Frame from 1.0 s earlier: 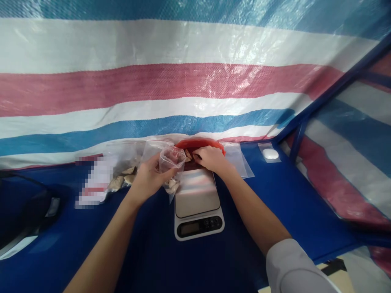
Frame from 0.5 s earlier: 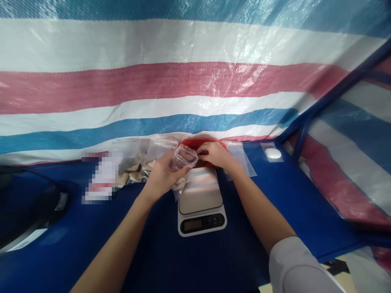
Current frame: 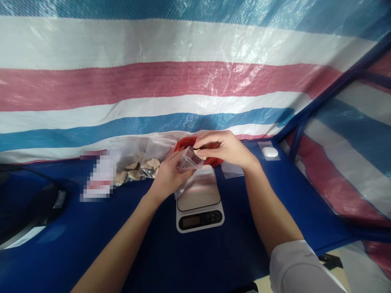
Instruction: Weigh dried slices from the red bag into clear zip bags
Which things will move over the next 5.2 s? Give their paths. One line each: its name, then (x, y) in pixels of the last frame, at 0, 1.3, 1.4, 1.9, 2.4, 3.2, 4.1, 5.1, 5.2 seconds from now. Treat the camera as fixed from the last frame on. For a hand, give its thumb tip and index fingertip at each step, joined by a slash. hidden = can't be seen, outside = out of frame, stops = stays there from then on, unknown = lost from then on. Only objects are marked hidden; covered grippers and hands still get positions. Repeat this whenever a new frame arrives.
clear zip bag of small dried slices: (186, 171) (200, 183) (200, 185) (201, 184) (199, 177) (199, 177) (199, 177) (199, 182) (198, 184)
left hand: (196, 168)/(194, 153) (200, 187)/(196, 163) (195, 190)/(193, 168) (187, 196)/(189, 178) (171, 209)/(173, 190) (172, 209)/(171, 189) (171, 208)/(173, 190) (185, 200)/(188, 186) (185, 200)/(188, 187)
right hand: (197, 154)/(193, 151) (214, 176)/(212, 173) (219, 177)/(216, 173) (228, 175)/(225, 170) (228, 186)/(225, 174) (227, 186)/(224, 173) (228, 186)/(224, 174) (218, 179)/(217, 174) (218, 179)/(216, 174)

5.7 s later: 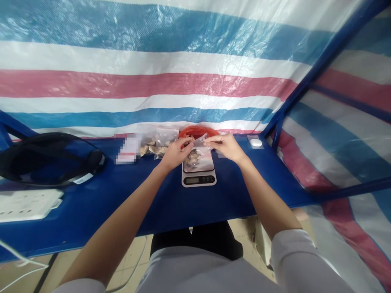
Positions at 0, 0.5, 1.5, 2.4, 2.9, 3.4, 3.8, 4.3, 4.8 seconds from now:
clear zip bag of small dried slices: (195, 154) (195, 156) (198, 156) (196, 157) (197, 158) (200, 159) (201, 160) stops
left hand: (193, 144)/(195, 140) (195, 142)/(194, 143) (194, 138)/(193, 141) (188, 141)/(187, 143) (187, 142)/(186, 144) (190, 143)/(189, 146) (191, 145)/(190, 148) (193, 146)/(192, 148) (193, 146)/(193, 148)

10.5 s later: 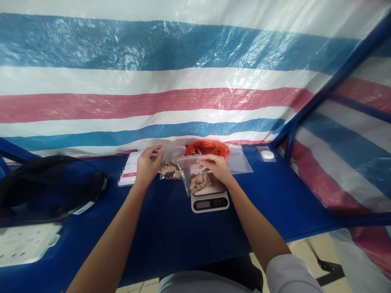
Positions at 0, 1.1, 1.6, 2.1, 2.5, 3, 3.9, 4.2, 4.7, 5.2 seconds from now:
clear zip bag of small dried slices: (195, 175) (177, 154) (173, 154) (173, 153) (175, 158) (177, 152) stops
clear zip bag of large dried slices: (170, 164) (152, 156) (151, 158) (153, 155) (153, 155) stops
left hand: (163, 152)/(162, 147) (148, 138)/(142, 134) (148, 144)/(142, 131) (163, 159)/(162, 150) (162, 158)/(164, 149) (169, 161)/(170, 151) (188, 183)/(187, 171) stops
right hand: (199, 162)/(198, 161) (182, 141)/(183, 141) (181, 140)/(178, 140) (179, 144)/(174, 137) (169, 157)/(171, 150) (185, 158)/(182, 153) (229, 175)/(227, 166) (229, 175)/(227, 167) (229, 166)/(227, 159) (232, 163)/(230, 162)

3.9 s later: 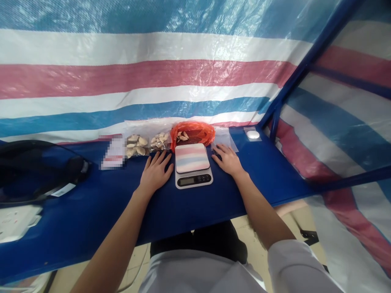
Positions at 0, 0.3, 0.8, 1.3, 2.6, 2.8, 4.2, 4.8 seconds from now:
empty clear zip bag: hidden hidden (221, 140) (221, 141) (196, 149) (192, 147) (181, 153) (181, 151)
left hand: (171, 164)/(172, 154) (172, 165)/(172, 154) (172, 165)/(172, 154) (172, 165)/(172, 155) (189, 143)/(189, 141) (182, 139)/(180, 140) (178, 138)/(177, 140) (180, 134)/(180, 141)
right hand: (213, 155)/(212, 148) (213, 156)/(212, 149) (213, 147)/(213, 141) (216, 144)/(215, 144) (203, 138)/(201, 140) (206, 139)/(203, 141) (182, 129)/(184, 135) (183, 133)/(184, 138)

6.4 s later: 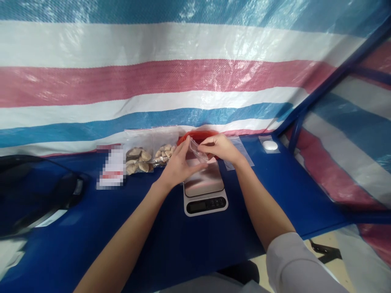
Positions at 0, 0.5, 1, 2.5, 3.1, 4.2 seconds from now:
empty clear zip bag: (195, 160) (193, 162) (194, 165) (182, 158) stops
left hand: (206, 165)/(193, 135) (199, 158)/(194, 142) (201, 159)/(195, 142) (189, 151)/(182, 140) stops
right hand: (197, 149)/(199, 154) (201, 146)/(201, 151) (190, 155)/(195, 161) (188, 145)/(192, 144) (190, 145)/(192, 146) (197, 141)/(194, 141)

